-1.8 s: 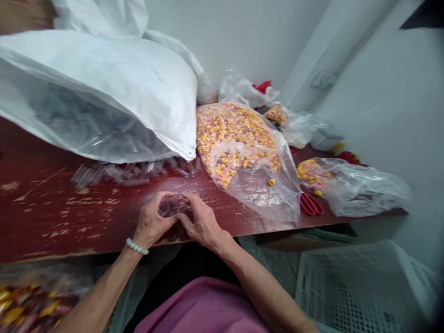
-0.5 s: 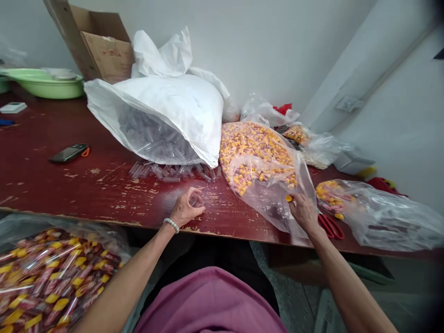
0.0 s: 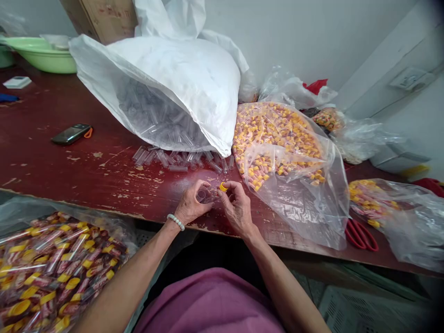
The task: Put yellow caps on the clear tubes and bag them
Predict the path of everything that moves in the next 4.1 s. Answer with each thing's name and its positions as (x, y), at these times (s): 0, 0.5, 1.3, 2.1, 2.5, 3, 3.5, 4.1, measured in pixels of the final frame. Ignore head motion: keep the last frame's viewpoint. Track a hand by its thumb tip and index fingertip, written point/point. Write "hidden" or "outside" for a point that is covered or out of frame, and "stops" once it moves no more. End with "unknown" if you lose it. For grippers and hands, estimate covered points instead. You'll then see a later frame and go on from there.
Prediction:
yellow cap: (223, 188) (218, 193) (218, 196) (216, 197) (215, 195) (219, 198) stops
right hand: (220, 191)/(222, 187) (216, 206)/(216, 193) (268, 175)/(267, 176) (218, 189)/(209, 181) (217, 195)/(209, 193) (263, 182)/(263, 180) (262, 186)/(263, 187) (265, 194)/(262, 185)

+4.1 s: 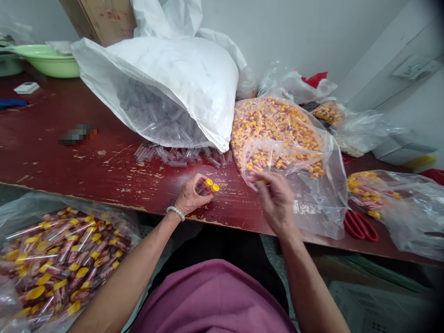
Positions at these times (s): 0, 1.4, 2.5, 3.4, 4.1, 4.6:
right hand: (259, 183)/(255, 175) (274, 177)/(273, 175) (214, 189)/(203, 180) (262, 172)/(261, 174) (213, 187)/(204, 178) (212, 198)/(215, 170)

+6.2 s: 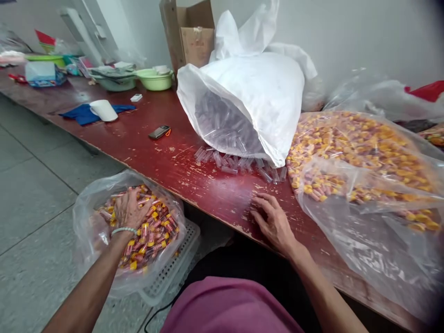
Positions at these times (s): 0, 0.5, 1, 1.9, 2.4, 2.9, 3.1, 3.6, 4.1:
bunch of clear tubes: hidden hidden hidden (229, 192) (237, 195) (229, 192) (220, 187) (205, 179) (209, 180)
left hand: (149, 200)/(141, 191) (201, 163)/(200, 150) unknown
right hand: (255, 210)/(251, 200) (261, 188)/(267, 174) (261, 188)/(266, 174) (237, 197)/(240, 190) (235, 199)/(241, 193) (239, 197)/(239, 191) (230, 193)/(223, 186) (233, 176)/(233, 175) (224, 186)/(218, 183)

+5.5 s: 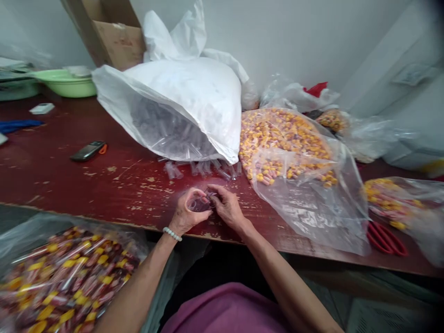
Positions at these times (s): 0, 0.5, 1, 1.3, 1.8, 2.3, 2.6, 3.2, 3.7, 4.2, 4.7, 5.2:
bunch of clear tubes: (200, 203) (211, 206) (214, 208) (216, 210) (218, 208) (216, 208) (216, 207) (211, 206) (214, 207) (217, 210) (217, 210) (221, 210)
yellow cap: hidden hidden (308, 183) (247, 197) (232, 198) (231, 198) (226, 201) (227, 201) (228, 200) (229, 202) stops
yellow cap: hidden hidden hidden hidden hidden hidden hidden hidden hidden (239, 199) (229, 209) (232, 208)
left hand: (212, 212)/(205, 198) (224, 213)/(216, 200) (228, 218)/(220, 203) (229, 221)/(223, 205) (227, 219)/(223, 205) (229, 220)/(221, 205) (228, 218)/(221, 203) (227, 219)/(217, 203) (229, 218)/(219, 203) (230, 219)/(221, 204) stops

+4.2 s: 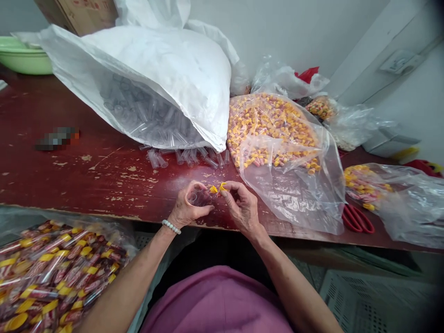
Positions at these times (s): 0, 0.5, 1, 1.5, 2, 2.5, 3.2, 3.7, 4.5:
yellow cap: (223, 186) (213, 196) stops
right hand: (222, 192)/(221, 188) (210, 214)/(212, 195) (215, 210)/(216, 195) (215, 216)/(210, 198) (273, 167)/(269, 165) (255, 172)/(255, 173) (216, 190)/(210, 178) (210, 208)/(205, 196) (279, 151)/(276, 154)

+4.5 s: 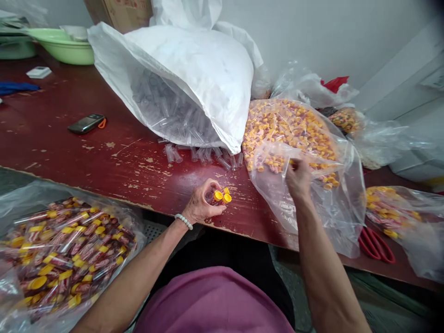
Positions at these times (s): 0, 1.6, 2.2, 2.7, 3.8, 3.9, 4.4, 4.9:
yellow cap: hidden hidden (310, 177) (210, 194) (207, 195) (209, 195) (216, 193) (211, 187)
right hand: (299, 160)/(295, 163) (274, 169)/(272, 164) (302, 177)/(305, 179) (215, 197)/(215, 192) (215, 199)/(210, 197) (217, 200)/(213, 199) (235, 180)/(231, 182) (215, 205)/(229, 171)

